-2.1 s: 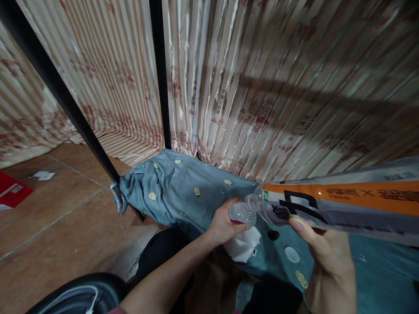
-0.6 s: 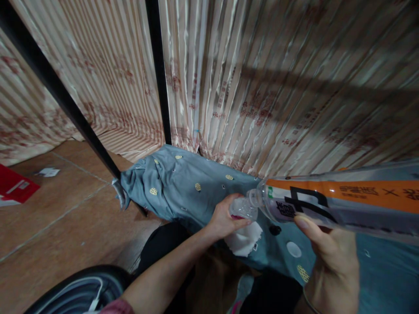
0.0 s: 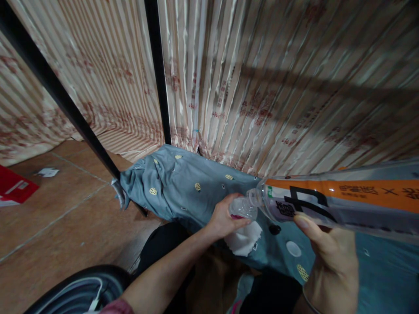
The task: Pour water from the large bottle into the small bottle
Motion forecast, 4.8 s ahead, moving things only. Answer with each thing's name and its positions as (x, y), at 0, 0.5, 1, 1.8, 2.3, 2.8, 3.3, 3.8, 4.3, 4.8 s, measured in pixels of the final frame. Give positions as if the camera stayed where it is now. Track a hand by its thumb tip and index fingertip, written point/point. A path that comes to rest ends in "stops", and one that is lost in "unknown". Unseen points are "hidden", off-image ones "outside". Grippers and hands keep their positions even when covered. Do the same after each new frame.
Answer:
right hand: (287, 215)/(294, 211) (289, 213)/(302, 210) (286, 215)/(293, 212) (294, 214)/(305, 211) (294, 218)/(302, 212) (297, 214)/(306, 206) (296, 217)/(304, 215) (297, 218)/(306, 215) (294, 219)/(304, 216) (295, 221)/(306, 220)

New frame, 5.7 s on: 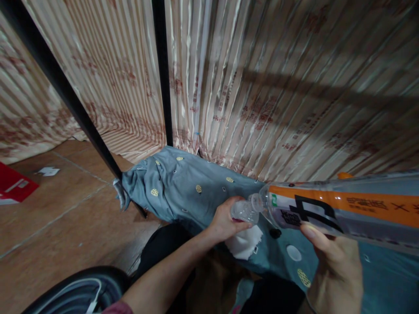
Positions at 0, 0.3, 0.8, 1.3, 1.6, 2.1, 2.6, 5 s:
left hand: (253, 228)/(246, 204) (253, 228)/(246, 204) (254, 228)/(246, 204) (253, 227)/(246, 203) (253, 228)/(245, 200) (252, 228)/(244, 200) (251, 228)/(244, 199) (252, 215)/(245, 198)
right hand: (299, 227)/(308, 224) (297, 225)/(307, 221) (298, 227)/(310, 223) (299, 225)/(304, 214) (298, 225)/(308, 216) (297, 225)/(308, 222) (295, 224)/(305, 220) unknown

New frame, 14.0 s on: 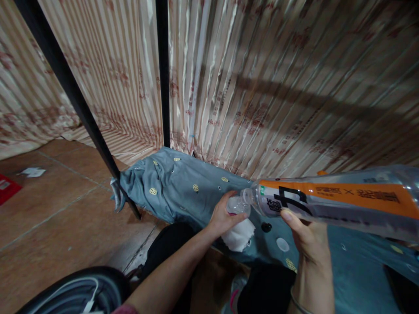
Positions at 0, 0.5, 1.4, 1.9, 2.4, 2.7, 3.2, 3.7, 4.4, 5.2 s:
right hand: (277, 210)/(277, 208) (276, 211)/(278, 208) (277, 211)/(278, 211) (275, 211)/(276, 209) (275, 211)/(276, 210) (277, 209)/(277, 208) (276, 208)/(279, 211) (277, 208)/(279, 209) (276, 207)/(275, 206) (274, 207)/(277, 199)

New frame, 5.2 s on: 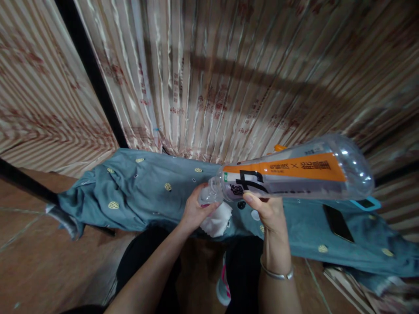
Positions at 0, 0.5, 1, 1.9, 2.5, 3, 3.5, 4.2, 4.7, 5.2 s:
large clear bottle with orange label: (291, 174) hidden hidden (252, 189) (232, 170) (232, 171) (231, 170) (187, 172) stops
small clear bottle with pink label: (209, 196) (209, 196) (211, 195) (210, 199) (208, 201) (209, 201) (210, 202) (211, 206) (211, 202) (210, 197)
left hand: (218, 202)/(210, 186) (217, 202)/(209, 185) (218, 202)/(211, 187) (216, 206)/(209, 186) (216, 208)/(210, 190) (216, 208)/(210, 190) (217, 210)/(212, 192) (221, 214)/(215, 195) (218, 212)/(212, 189) (216, 206)/(210, 184)

